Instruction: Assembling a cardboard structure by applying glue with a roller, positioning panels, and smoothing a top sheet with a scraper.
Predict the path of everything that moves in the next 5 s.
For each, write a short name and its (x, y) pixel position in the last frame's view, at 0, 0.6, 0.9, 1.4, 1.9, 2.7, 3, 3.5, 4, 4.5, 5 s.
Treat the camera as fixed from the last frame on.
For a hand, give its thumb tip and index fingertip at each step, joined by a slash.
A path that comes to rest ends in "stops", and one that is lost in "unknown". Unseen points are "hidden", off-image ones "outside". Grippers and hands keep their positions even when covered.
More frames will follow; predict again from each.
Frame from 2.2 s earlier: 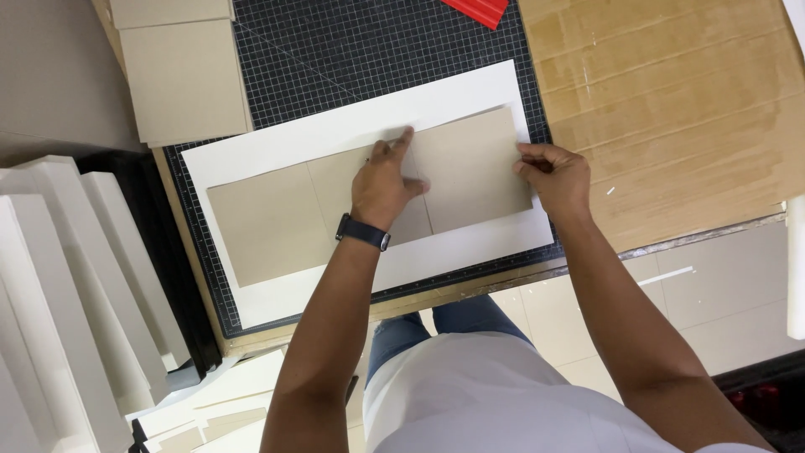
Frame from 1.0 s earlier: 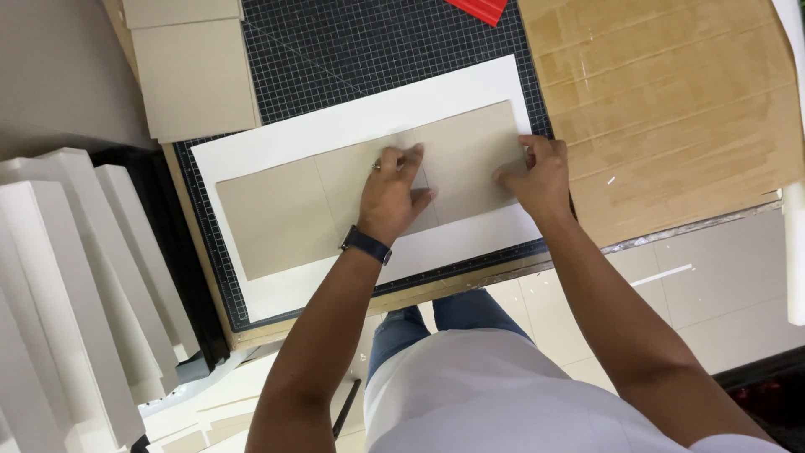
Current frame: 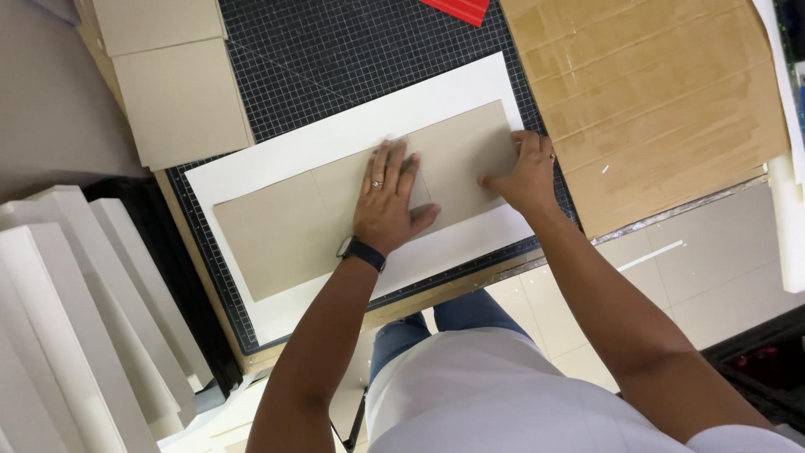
large white paper sheet: (365, 201) (365, 201) (365, 201) (373, 203) (378, 202) (395, 221) (379, 165) (393, 206) stops
grey cardboard panel: (463, 165) (465, 166) (468, 169) (471, 169) (467, 169) (487, 180) (494, 109) hidden hidden hidden hidden
red plastic scraper: (458, 8) (458, 8) (458, 8) (458, 8) (458, 8) (458, 8) (458, 8) (458, 8) outside (387, 202) (368, 168)
left hand: (438, 211)/(417, 157) (439, 209)/(427, 153) (445, 213)/(428, 155) (446, 221)/(428, 156) (431, 202)/(414, 156) (259, 216)/(257, 199) (176, 212)/(160, 213) (332, 350)/(319, 337) (487, 222)/(467, 182) (472, 287)/(452, 252) (446, 308)/(426, 274)
right hand: (486, 183)/(516, 141) (489, 185)/(515, 139) (514, 160)/(518, 114) (529, 199)/(501, 124) (517, 187)/(496, 124) (499, 94)/(491, 87) (550, 15)/(558, 7) (571, 239)/(560, 198) (448, 13)/outside (406, 193)/(378, 195) (383, 171)/(365, 157)

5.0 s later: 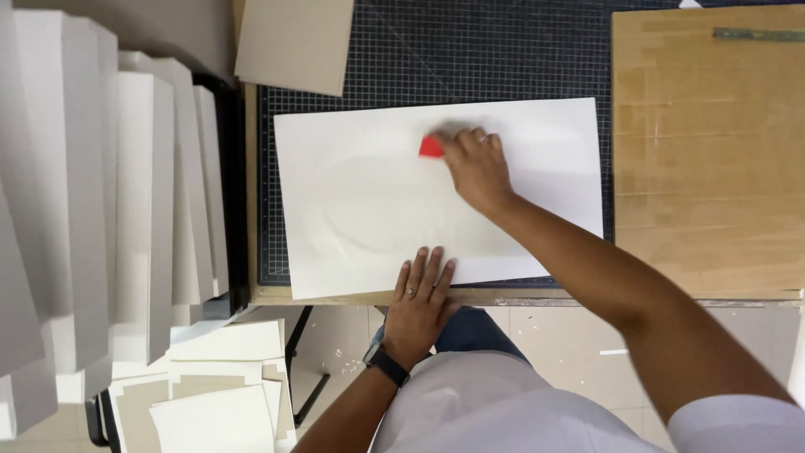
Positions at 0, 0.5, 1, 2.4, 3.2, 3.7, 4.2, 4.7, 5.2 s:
red plastic scraper: (435, 146) (444, 217) (456, 191) (323, 237) (317, 204) (299, 180) (301, 250) (291, 229) (289, 149)
left hand: (461, 303)/(456, 262) (458, 301)/(454, 260) (457, 301)/(453, 260) (382, 302)/(365, 268) (377, 304)/(363, 270) (378, 306)/(363, 272) (378, 305)/(362, 273) (377, 306)/(361, 272) (371, 310)/(355, 277)
right hand: (446, 155)/(435, 135) (454, 222)/(443, 211) (465, 196)/(457, 185) (344, 239)/(323, 225) (341, 209)/(325, 196) (311, 184)/(312, 173) (320, 246)/(302, 235) (309, 232)/(296, 219) (311, 153)/(293, 128)

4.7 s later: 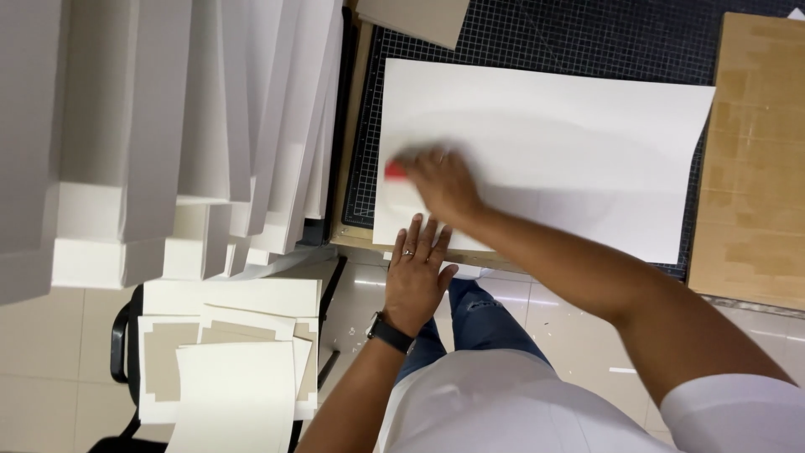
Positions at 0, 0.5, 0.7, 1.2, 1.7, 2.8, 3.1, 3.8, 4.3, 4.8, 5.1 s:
red plastic scraper: (399, 169) (411, 90) (498, 167) (432, 176) (445, 155) (641, 173) (539, 125) (670, 121) (652, 120) (599, 112) (587, 184)
left hand: (457, 264)/(449, 227) (455, 265)/(447, 229) (455, 266)/(449, 228) (431, 262)/(429, 228) (427, 263)/(422, 229) (427, 238)/(423, 218) (453, 188)/(443, 146) (456, 189)/(444, 146) (459, 193)/(444, 148) (566, 171)/(559, 128) (571, 167)/(562, 125)
right hand: (406, 178)/(397, 163) (422, 101)/(414, 71) (494, 176)/(498, 165) (437, 192)/(434, 166) (455, 174)/(452, 156) (638, 187)/(660, 186) (536, 149)/(543, 130) (658, 139)/(697, 111) (647, 142)/(675, 112) (605, 121)/(603, 99) (603, 191)/(590, 173)

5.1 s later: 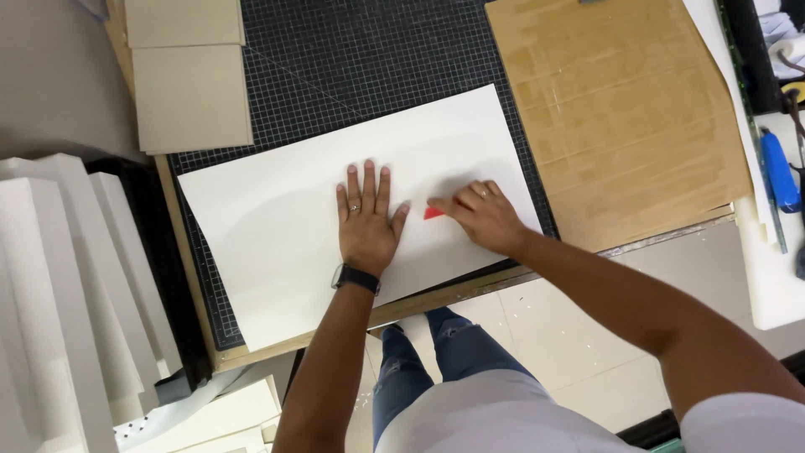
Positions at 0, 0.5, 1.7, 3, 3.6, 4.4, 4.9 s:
red plastic scraper: (435, 211) (464, 173) (514, 197) (521, 183) (506, 134) (455, 163) (421, 137)
left hand: (408, 206)/(386, 171) (458, 208)/(436, 169) (477, 178)/(461, 143) (500, 170)/(485, 133) (489, 170)/(479, 134) (480, 273)/(468, 236) (469, 288)/(450, 250)
right hand: (452, 211)/(433, 201) (477, 178)/(462, 164) (515, 212)/(526, 187) (519, 197)/(533, 175) (508, 153)/(517, 120) (467, 170)/(457, 159) (432, 148)/(424, 126)

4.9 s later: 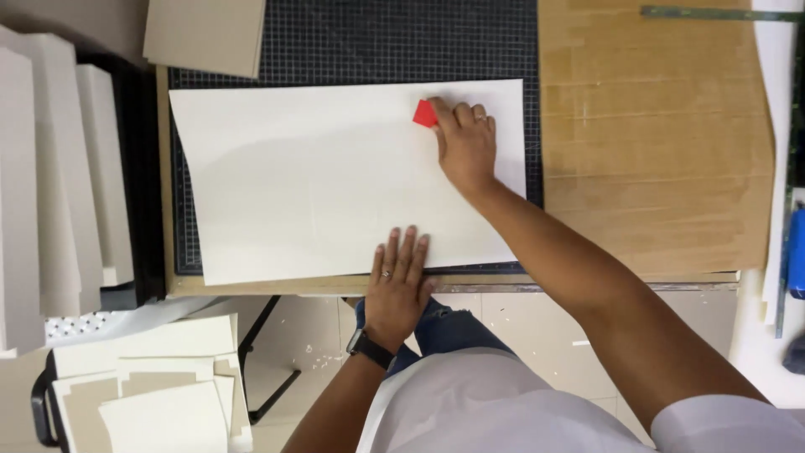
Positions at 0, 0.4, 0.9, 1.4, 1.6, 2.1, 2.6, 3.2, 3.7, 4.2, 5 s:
red plastic scraper: (428, 113) (381, 179) (359, 195) (315, 180) (402, 219) (257, 231) (397, 228) (218, 197) (309, 155) (242, 171) (195, 167)
left hand: (436, 280)/(426, 237) (416, 277)/(401, 238) (414, 275)/(398, 238) (414, 274)/(400, 241) (382, 264)/(365, 242) (382, 263)/(364, 242) (376, 265)/(360, 244) (371, 262)/(357, 243) (333, 188)/(290, 174) (333, 195)/(288, 185) (310, 219)/(256, 214)
right hand: (436, 128)/(433, 101) (392, 186)/(381, 171) (373, 193)/(360, 184) (328, 177)/(307, 168) (408, 214)/(399, 215) (260, 219)/(249, 224) (400, 216)/(391, 222) (229, 196)/(198, 192) (321, 153)/(297, 148) (260, 173)/(231, 161) (215, 172)/(211, 163)

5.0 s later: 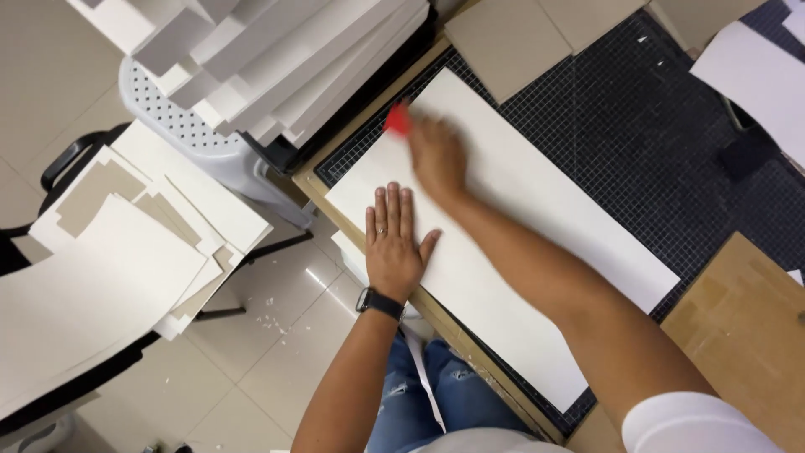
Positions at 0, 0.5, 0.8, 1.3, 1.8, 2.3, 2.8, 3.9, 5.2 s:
red plastic scraper: (399, 121) (457, 169) (444, 225) (498, 188) (456, 206) (568, 237) (517, 305) (466, 226) (467, 218)
left hand: (440, 230)/(406, 190) (449, 245)/(408, 197) (459, 271)/(408, 194) (464, 274)/(412, 202) (463, 279)/(411, 211) (512, 292)/(475, 221) (505, 320)/(470, 238) (494, 333)/(454, 270) (470, 322)/(446, 270)
right hand: (408, 136)/(410, 128) (465, 184)/(464, 170) (453, 238)/(449, 213) (504, 202)/(509, 178) (468, 223)/(466, 211) (571, 255)/(576, 230) (531, 317)/(523, 298) (481, 226)/(467, 214) (476, 238)/(475, 216)

